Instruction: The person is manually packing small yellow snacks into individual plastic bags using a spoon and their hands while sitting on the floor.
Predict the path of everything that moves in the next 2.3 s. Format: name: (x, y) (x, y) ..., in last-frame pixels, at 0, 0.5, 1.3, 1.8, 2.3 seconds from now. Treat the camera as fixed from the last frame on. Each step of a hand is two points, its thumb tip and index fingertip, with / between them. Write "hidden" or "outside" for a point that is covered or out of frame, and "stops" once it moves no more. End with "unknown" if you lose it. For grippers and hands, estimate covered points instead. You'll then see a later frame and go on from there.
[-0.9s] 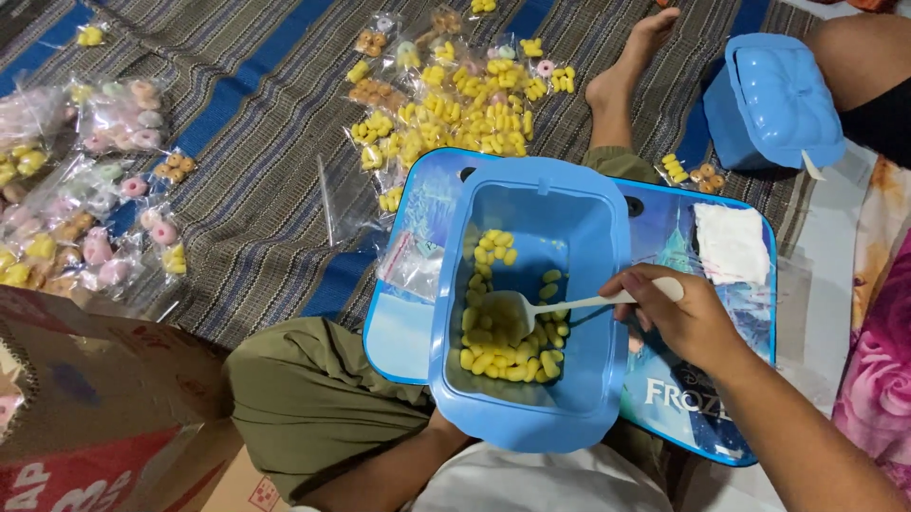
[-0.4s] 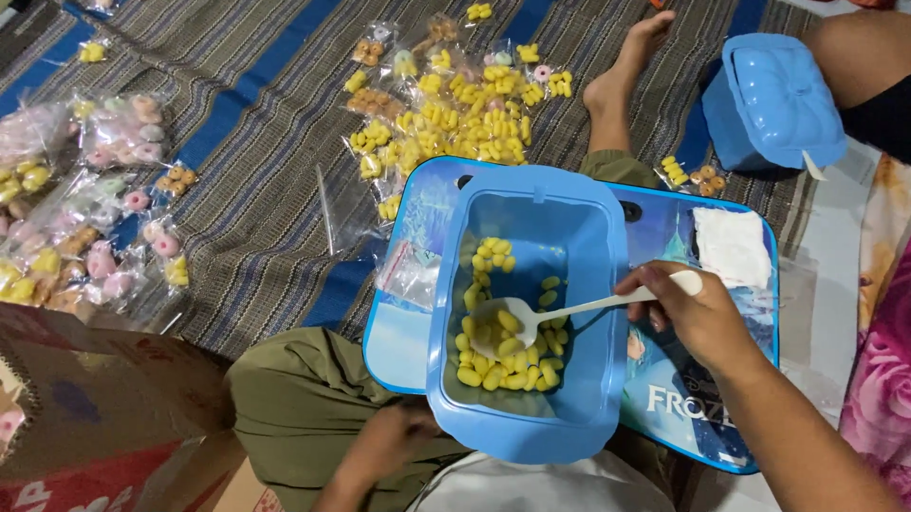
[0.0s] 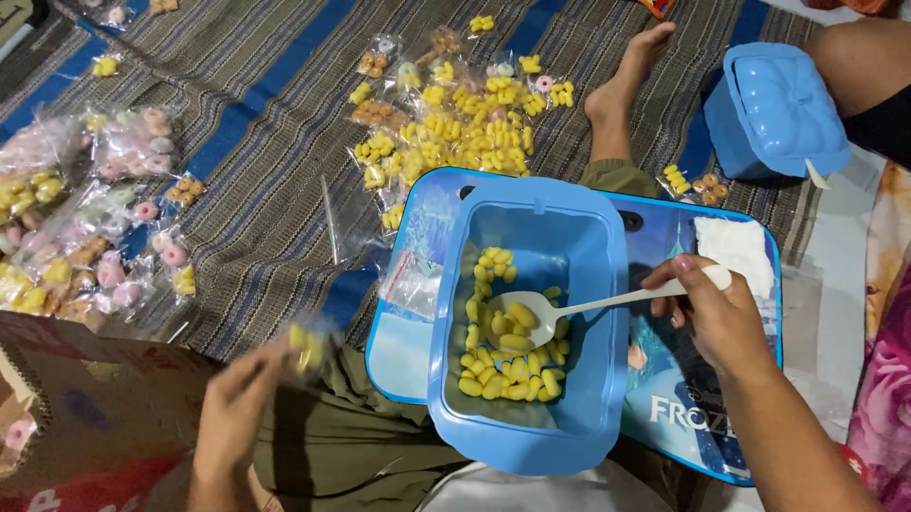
white plastic spoon: (598, 303) (596, 301) (682, 293) (673, 279) (673, 277)
small filled bag of yellow snacks: (307, 346) (324, 315) (360, 247) stops
empty clear plastic bag: hidden hidden (468, 295) (488, 335) (484, 332)
spoonful of yellow snacks: (514, 324) (509, 323) (558, 303) (538, 301) (529, 311)
left hand: (282, 368)/(288, 352) (376, 231)/(379, 225) (433, 320)/(443, 306) (460, 342)/(471, 340) (457, 338)/(468, 331)
right hand: (682, 258)/(654, 281) (683, 251)/(655, 279) (829, 256)/(778, 279) (821, 220)/(763, 250) (817, 207)/(759, 241)

